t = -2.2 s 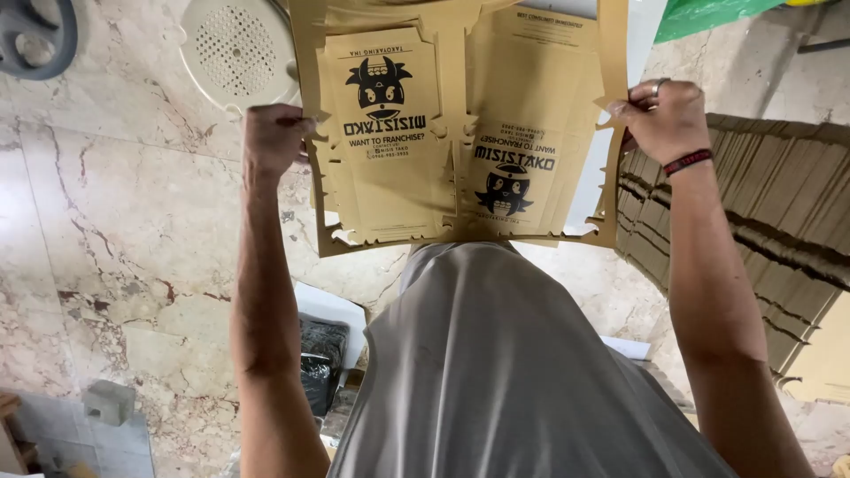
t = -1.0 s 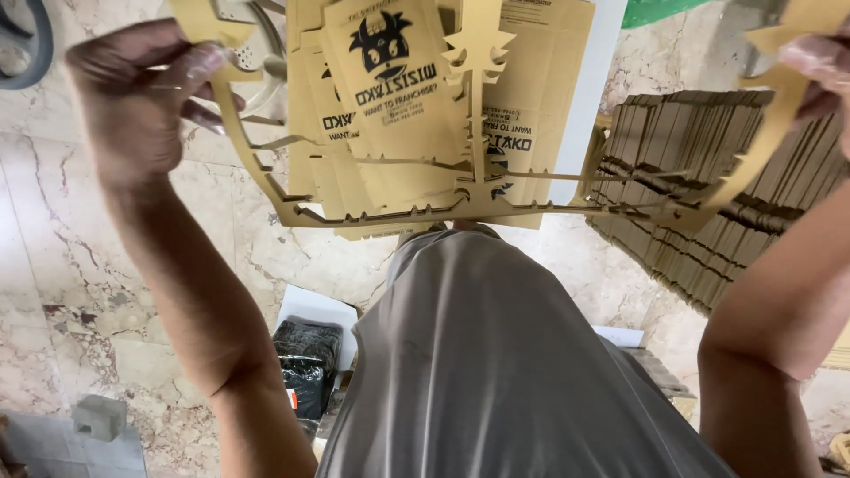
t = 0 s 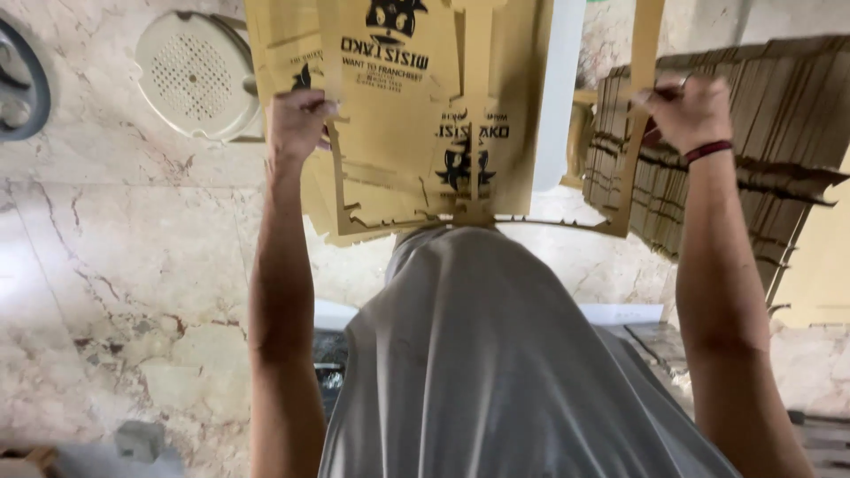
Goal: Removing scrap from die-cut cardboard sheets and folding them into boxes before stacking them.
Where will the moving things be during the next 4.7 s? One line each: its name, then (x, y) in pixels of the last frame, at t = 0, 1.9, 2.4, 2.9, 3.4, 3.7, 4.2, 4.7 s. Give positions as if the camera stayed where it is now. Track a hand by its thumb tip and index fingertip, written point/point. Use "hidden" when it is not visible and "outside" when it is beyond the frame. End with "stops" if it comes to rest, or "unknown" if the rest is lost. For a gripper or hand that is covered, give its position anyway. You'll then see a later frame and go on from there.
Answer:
cardboard scrap frame: (478, 73) outside outside outside stops
printed cardboard box blanks: (392, 86) (392, 86) (392, 86) (392, 86) (375, 92) (357, 127) (356, 149) (370, 133)
left hand: (333, 103)/(337, 105) outside outside outside (333, 56)/outside (368, 196)/(327, 161) (367, 211)/(319, 186) (343, 67)/(327, 16)
right hand: (627, 95)/(645, 97) outside outside unknown

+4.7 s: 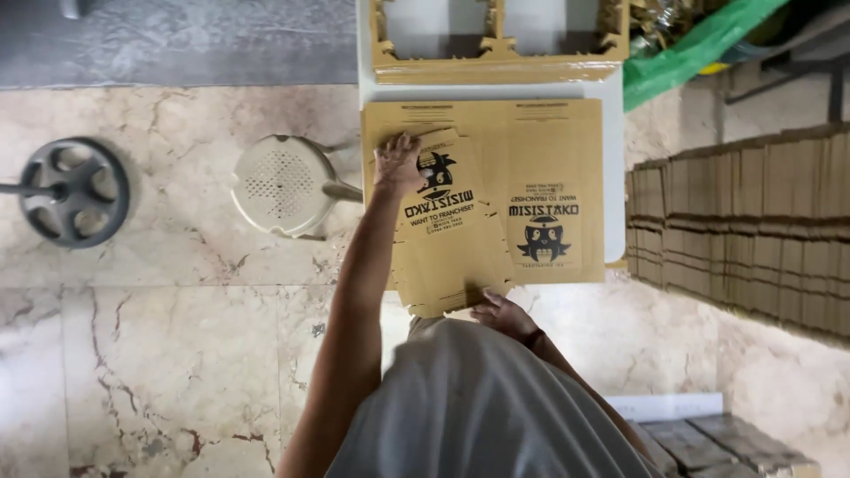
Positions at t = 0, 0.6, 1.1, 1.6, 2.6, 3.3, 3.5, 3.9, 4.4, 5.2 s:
printed cardboard box blanks: (445, 223) (413, 188) (614, 208) outside outside outside outside outside outside hidden
die-cut printed cardboard sheet: (525, 186) (525, 186) (525, 186) (525, 186) (525, 186) (472, 186) (470, 181) (465, 182) (463, 185) (471, 217)
left hand: (432, 171)/(422, 136) (344, 163)/(342, 142) (552, 141)/(547, 109) outside (635, 159)/(636, 121) (377, 229)/(363, 220) (378, 227)/(364, 218) (374, 233)/(361, 220) (360, 241)/(357, 221) (415, 287)/(383, 262)
right hand: (509, 304)/(485, 312) (536, 247)/(537, 238) (729, 307)/(711, 308) outside outside (591, 249)/(593, 257) (584, 252)/(587, 253) (578, 248)/(588, 248) (577, 244)/(581, 244) (581, 290)/(568, 288)

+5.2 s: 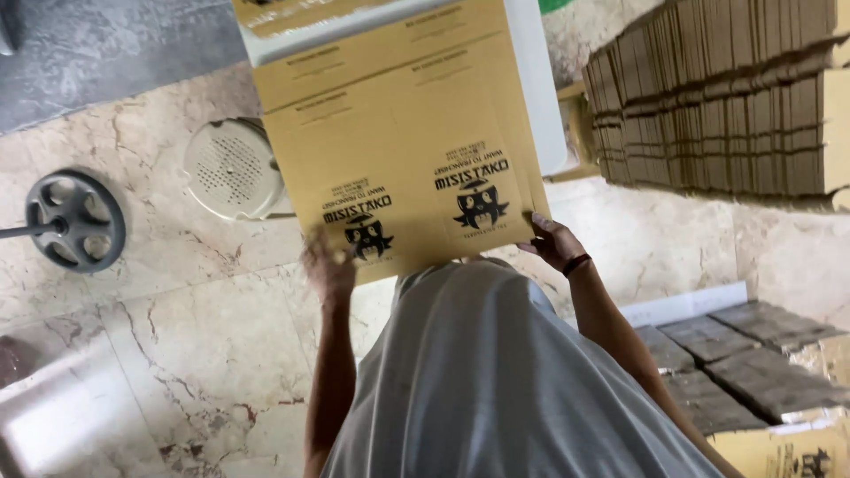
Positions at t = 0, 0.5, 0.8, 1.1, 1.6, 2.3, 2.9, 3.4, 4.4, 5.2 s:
die-cut printed cardboard sheet: (402, 159) (413, 150) (412, 150) (408, 149) (406, 141) (393, 151) (403, 148) (404, 137) (408, 152) (401, 158)
left hand: (359, 244)/(323, 227) (502, 219)/(517, 159) (492, 212)/(513, 158) (488, 207)/(513, 158) (502, 186)/(501, 147) (493, 144)/(502, 101) (503, 132)/(482, 70) (496, 145)/(482, 87) (486, 133)/(499, 108) (487, 147)/(499, 98)
right hand: (531, 210)/(525, 210) (515, 219)/(512, 237) (514, 217)/(509, 234) (513, 217)/(508, 236) (538, 199)/(537, 214) (519, 133)/(517, 149) (514, 136)/(520, 159) (526, 122)/(515, 141) (501, 101)/(511, 117) (569, 117)/(552, 125)

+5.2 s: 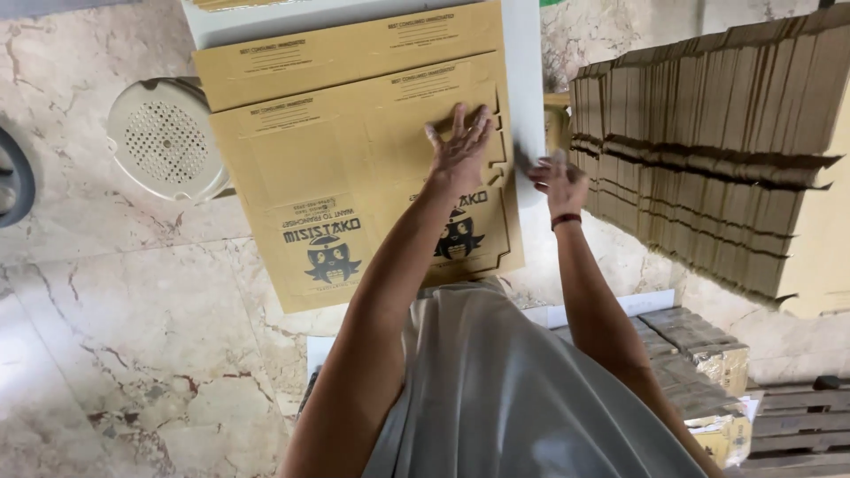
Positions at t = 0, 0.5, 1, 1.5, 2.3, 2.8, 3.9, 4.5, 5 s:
die-cut printed cardboard sheet: (375, 179) (383, 174) (376, 181) (373, 185) (381, 206) (377, 188) (362, 177) (327, 189) (330, 191)
left hand: (468, 177)/(487, 126) (359, 257)/(357, 217) (370, 274)/(361, 214) (367, 274)/(353, 214) (318, 251)/(353, 216) (269, 256)/(267, 246) (298, 248)/(302, 236) (242, 228)/(279, 248) (228, 220)/(266, 237)
right hand: (556, 158)/(537, 161) (436, 287)/(443, 284) (375, 278)/(389, 287) (375, 280)/(387, 287) (312, 309)/(324, 283) (339, 295)/(326, 301) (298, 246)/(310, 239) (255, 229)/(292, 249) (240, 211)/(285, 227)

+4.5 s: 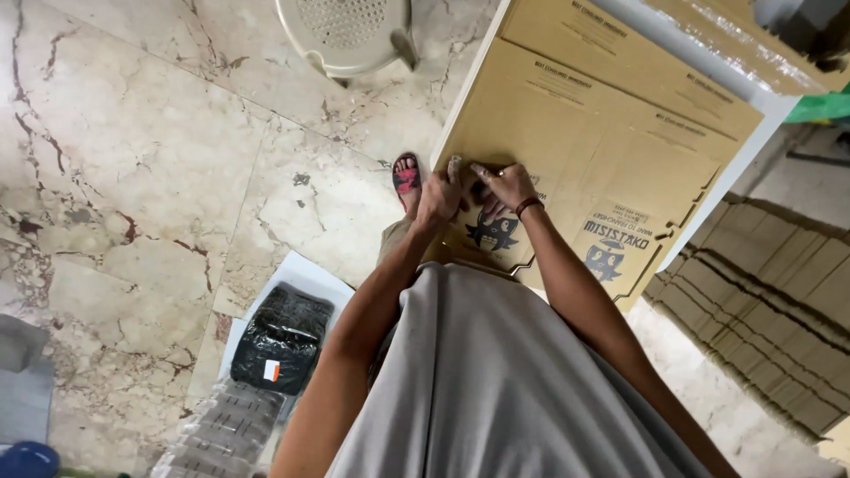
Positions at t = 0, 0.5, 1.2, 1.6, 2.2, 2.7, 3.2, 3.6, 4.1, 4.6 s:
die-cut printed cardboard sheet: (571, 179) (573, 182) (587, 166) (584, 169) (577, 185) (584, 187) (576, 189) (597, 193) (589, 182) (581, 184)
left hand: (457, 159)/(466, 194) (459, 146)/(464, 178) (453, 134)/(461, 166) (464, 130)/(472, 157) (446, 159)/(467, 133) (480, 227)/(475, 230) (439, 210)/(425, 206) (569, 181)/(574, 127) (552, 192)/(564, 120) (552, 194)/(568, 122)
right hand: (468, 167)/(478, 202) (462, 142)/(487, 180) (456, 145)/(473, 181) (456, 138)/(469, 162) (475, 142)/(479, 161) (572, 250)/(562, 265) (572, 231)/(553, 239) (573, 235)/(564, 250) (564, 215)/(544, 228) (562, 207)/(537, 219)

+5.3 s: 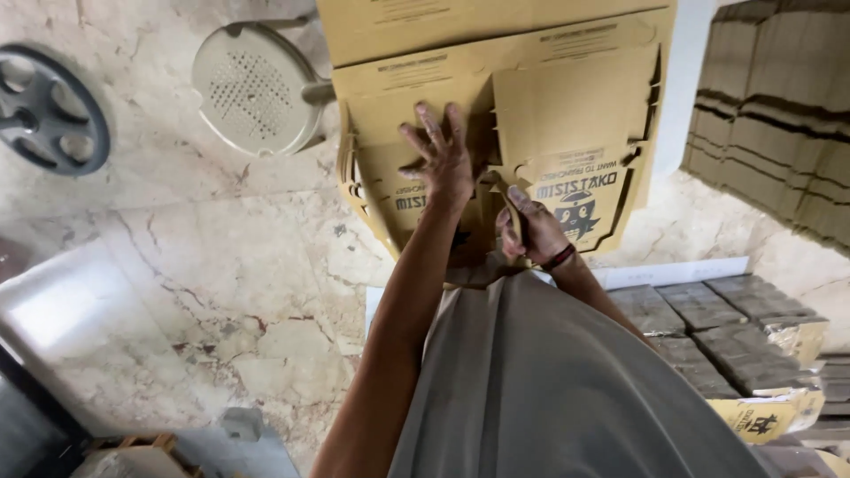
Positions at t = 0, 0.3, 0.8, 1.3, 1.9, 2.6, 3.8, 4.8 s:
die-cut printed cardboard sheet: (498, 146) (501, 151) (507, 160) (510, 165) (505, 165) (502, 155) (510, 150) (495, 171)
left hand: (453, 174)/(449, 105) (470, 166)/(450, 102) (514, 180)/(501, 195) (524, 168)/(510, 188) (520, 178)/(525, 190) (501, 168)/(511, 191) (532, 160)/(536, 185) (474, 138)/(458, 116)
right hand: (515, 187)/(496, 218) (498, 191)/(488, 203) (508, 219)/(524, 230) (519, 175)/(543, 200) (512, 177)/(532, 196) (505, 174)/(529, 177) (496, 156)/(510, 156) (627, 246)/(614, 243)

